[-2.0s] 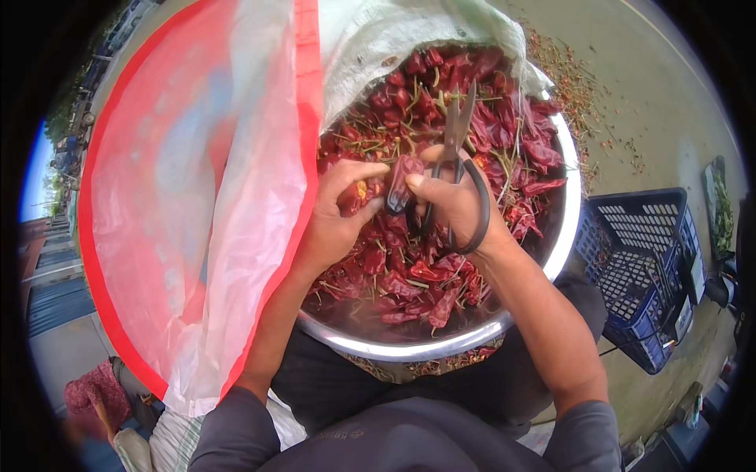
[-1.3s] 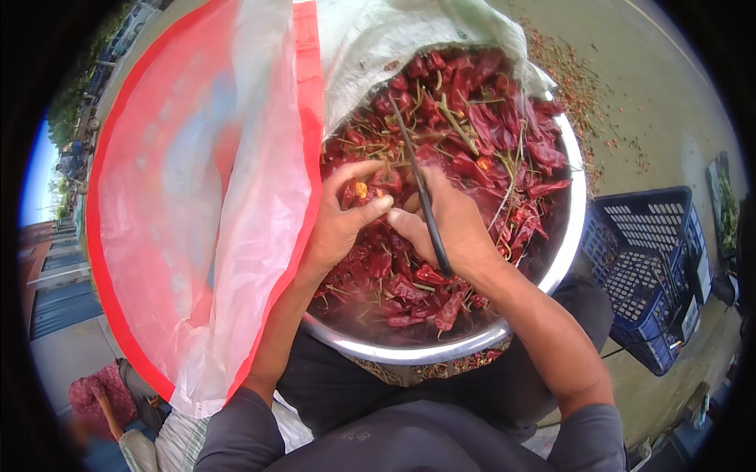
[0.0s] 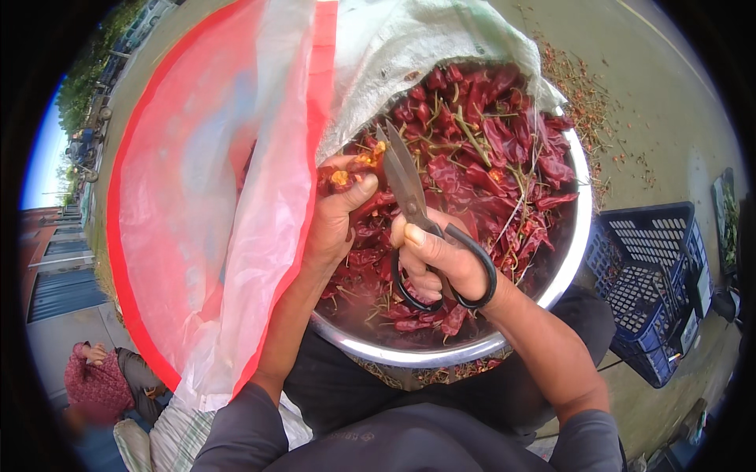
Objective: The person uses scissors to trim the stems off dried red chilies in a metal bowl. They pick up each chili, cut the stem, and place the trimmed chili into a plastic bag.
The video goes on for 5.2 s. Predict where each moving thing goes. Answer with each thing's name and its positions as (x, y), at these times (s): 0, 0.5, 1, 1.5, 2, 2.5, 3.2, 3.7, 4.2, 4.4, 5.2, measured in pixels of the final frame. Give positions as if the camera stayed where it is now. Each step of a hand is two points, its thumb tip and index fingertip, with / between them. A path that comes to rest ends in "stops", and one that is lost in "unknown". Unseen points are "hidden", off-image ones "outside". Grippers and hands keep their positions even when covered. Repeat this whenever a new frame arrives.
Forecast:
black-handled scissors: (423, 227) (524, 153) (518, 153) (488, 158) (447, 197) (444, 204) (446, 207) (449, 203) (469, 215) (545, 167) (543, 145)
handful of dried red chilies: (346, 176) (234, 205) (250, 169) hidden hidden hidden hidden hidden hidden hidden hidden
handful of dried red chilies: hidden hidden hidden (335, 160) (351, 142) (356, 153) (359, 162) (375, 156) (398, 145) (405, 177) (394, 190)
left hand: (374, 182)/(367, 161) (295, 211)/(227, 168) (380, 186)/(374, 164) (355, 153)/(346, 139) (355, 129)/(353, 121) (372, 141)/(372, 133) (370, 152)/(373, 153) (407, 153)/(399, 143) (411, 144)/(421, 152) (411, 166)/(418, 165) (409, 196)/(401, 179)
right hand: (414, 223)/(406, 239) (518, 124)/(492, 142) (503, 136)/(478, 152) (459, 165)/(460, 171) (418, 228)/(450, 196) (425, 221)/(459, 196) (425, 221)/(458, 203) (426, 219)/(452, 219) (467, 200)/(446, 229) (564, 153)/(507, 160) (526, 137)/(499, 149)

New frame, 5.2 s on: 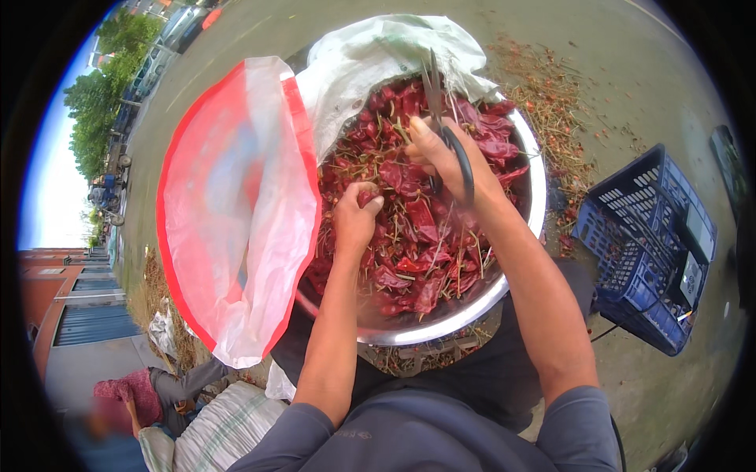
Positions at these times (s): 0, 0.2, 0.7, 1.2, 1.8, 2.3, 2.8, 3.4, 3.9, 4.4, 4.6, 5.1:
black-handled scissors: (442, 127) (424, 153) (400, 196) (389, 192) (382, 197) (389, 179) (389, 183) (397, 181) (401, 186) (423, 154) (426, 147) (398, 187)
handful of dried red chilies: (365, 197) (348, 187) (334, 181) (329, 171) (331, 162) (331, 158) (326, 159) (339, 158) (344, 156) (347, 174) (349, 181) (339, 183)
left hand: (378, 200)/(370, 188) (364, 187)/(360, 168) (358, 179)/(347, 168) (341, 159)/(345, 158) (330, 152)/(342, 152) (350, 150)/(343, 141) (326, 147)/(338, 150) (344, 147)/(352, 153) (351, 147)/(359, 155) (340, 157)/(358, 158) (343, 162)/(360, 162) (346, 166)/(356, 155)
right hand: (409, 125)/(417, 142) (388, 165)/(416, 157) (379, 215)/(410, 198) (364, 202)/(383, 215) (375, 186)/(366, 212) (360, 190)/(389, 192) (362, 222)/(395, 178) (374, 220)/(407, 175) (378, 197)/(415, 188) (384, 160)/(411, 168) (380, 169)/(412, 155) (373, 226)/(405, 174)

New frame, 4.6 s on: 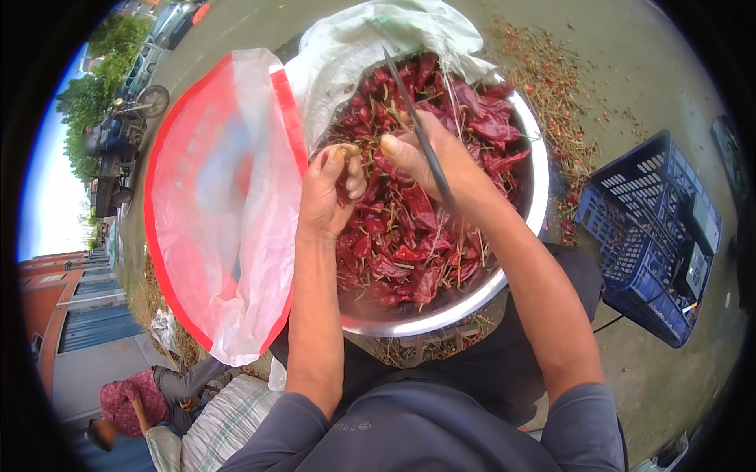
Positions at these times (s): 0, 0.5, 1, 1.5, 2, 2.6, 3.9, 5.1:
black-handled scissors: (419, 130) (391, 173) (387, 173) (384, 182) (388, 179) (391, 178) (408, 166) (401, 162)
handful of dried red chilies: (340, 169) (329, 171) (324, 172) (329, 175) (331, 171) (334, 169) (330, 175) (337, 169)
left hand: (332, 149)/(350, 148) (336, 153)/(346, 141) (327, 152)/(336, 145) (328, 156)/(338, 161) (338, 155)/(351, 156) (333, 156)/(345, 157) (353, 169)/(348, 163) (355, 167)/(344, 159)
right hand: (370, 155)/(405, 139) (366, 215)/(399, 159) (367, 212)/(398, 161) (363, 212)/(392, 174) (365, 205)/(401, 176) (365, 185)/(392, 182) (380, 183)/(418, 167) (364, 185)/(399, 166)

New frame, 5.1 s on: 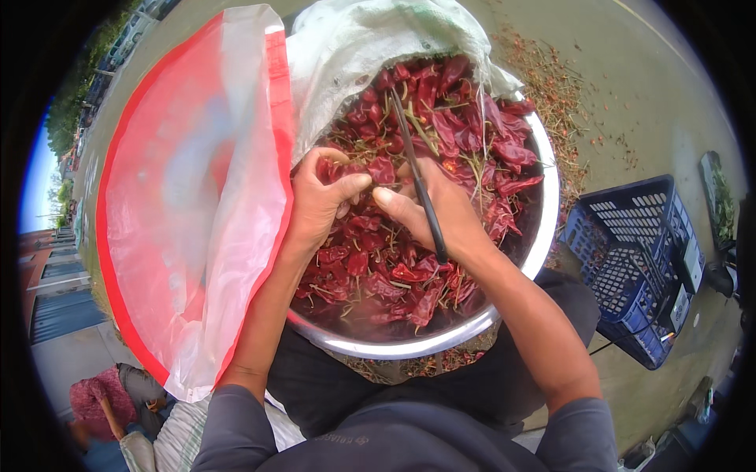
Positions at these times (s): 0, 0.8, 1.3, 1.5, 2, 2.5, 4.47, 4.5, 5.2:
black-handled scissors: (417, 175) (396, 212) (394, 216) (394, 215) (425, 172) (425, 168) (387, 212) (387, 212) (425, 165)
handful of dried red chilies: (338, 172) (318, 182) (319, 186) (320, 185) (337, 183) (321, 173) (321, 191) (321, 191) (311, 186)
left hand: (361, 173)/(346, 161) (337, 178)/(336, 164) (340, 183)/(340, 170) (340, 184)/(338, 170) (341, 192)/(335, 177) (337, 174)/(336, 161) (333, 181)/(336, 164) (333, 180)/(337, 164) (342, 215)/(344, 202)
right hand: (375, 199)/(409, 177) (374, 254)/(410, 203) (374, 237)/(410, 212) (372, 237)/(409, 218) (385, 188)/(415, 190) (382, 185)/(407, 164) (367, 234)/(406, 212) (367, 234)/(405, 212) (394, 168)/(408, 165)

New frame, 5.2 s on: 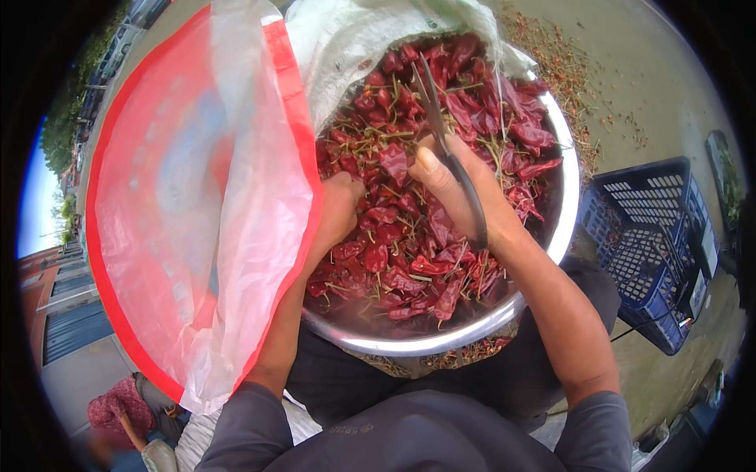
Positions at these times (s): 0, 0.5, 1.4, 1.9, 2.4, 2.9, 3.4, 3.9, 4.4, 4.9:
black-handled scissors: (445, 151) (428, 197) (435, 181) (434, 183) (424, 207) (422, 217) (418, 225) (533, 123) (475, 123) (493, 119)
handful of dried red chilies: (322, 179) (313, 177) (322, 171) (346, 165) (322, 174) (336, 183) (347, 184) (368, 230) (301, 224) (239, 176)
left hand: (356, 207)/(357, 192) (320, 163)/(323, 151) (339, 173)/(335, 167) (359, 172)/(347, 155) (346, 170)/(342, 154) (359, 180)/(354, 164) (357, 159)/(356, 140) (376, 208)/(374, 192) (273, 200)/(289, 191) (195, 196)/(218, 173)
right hand: (415, 156)/(426, 151) (393, 225)/(435, 201) (398, 197)/(438, 191) (397, 201)/(435, 192) (397, 238)/(438, 205) (397, 237)/(432, 220) (402, 227)/(405, 248) (537, 86)/(490, 111) (450, 110)/(437, 122) (479, 85)/(448, 110)

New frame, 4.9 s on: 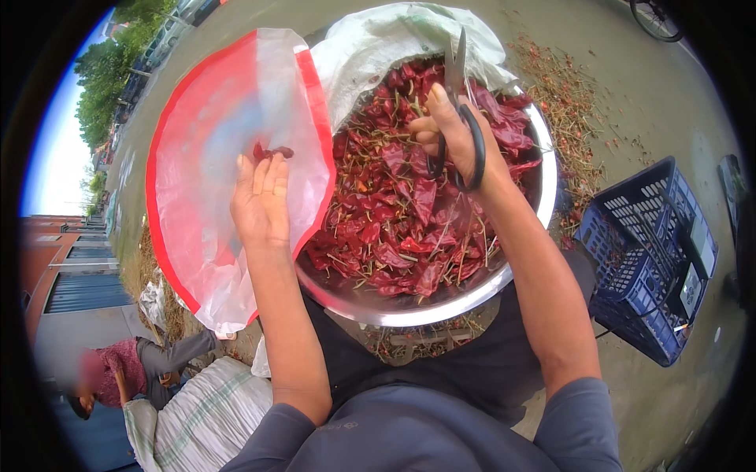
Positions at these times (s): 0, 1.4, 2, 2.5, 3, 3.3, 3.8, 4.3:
black-handled scissors: (452, 113) (478, 116) (469, 112) (463, 117) (461, 117) (447, 122) (431, 161) (427, 166)
dried red chili: hidden hidden hidden hidden hidden (365, 148) (369, 127) (377, 137)
left hand: (235, 159)/(255, 149) (397, 165)/(389, 149) (367, 139)/(361, 134) (371, 155)/(364, 141) (384, 187)/(371, 173) (365, 152)/(358, 144) (367, 133)/(354, 129) (398, 147)/(386, 131)
right hand: (430, 85)/(424, 111) (486, 71)/(450, 98) (467, 73)/(439, 103) (457, 80)/(435, 108) (440, 89)/(429, 114) (406, 125)/(430, 130) (401, 181)/(435, 162) (406, 180)/(439, 173)

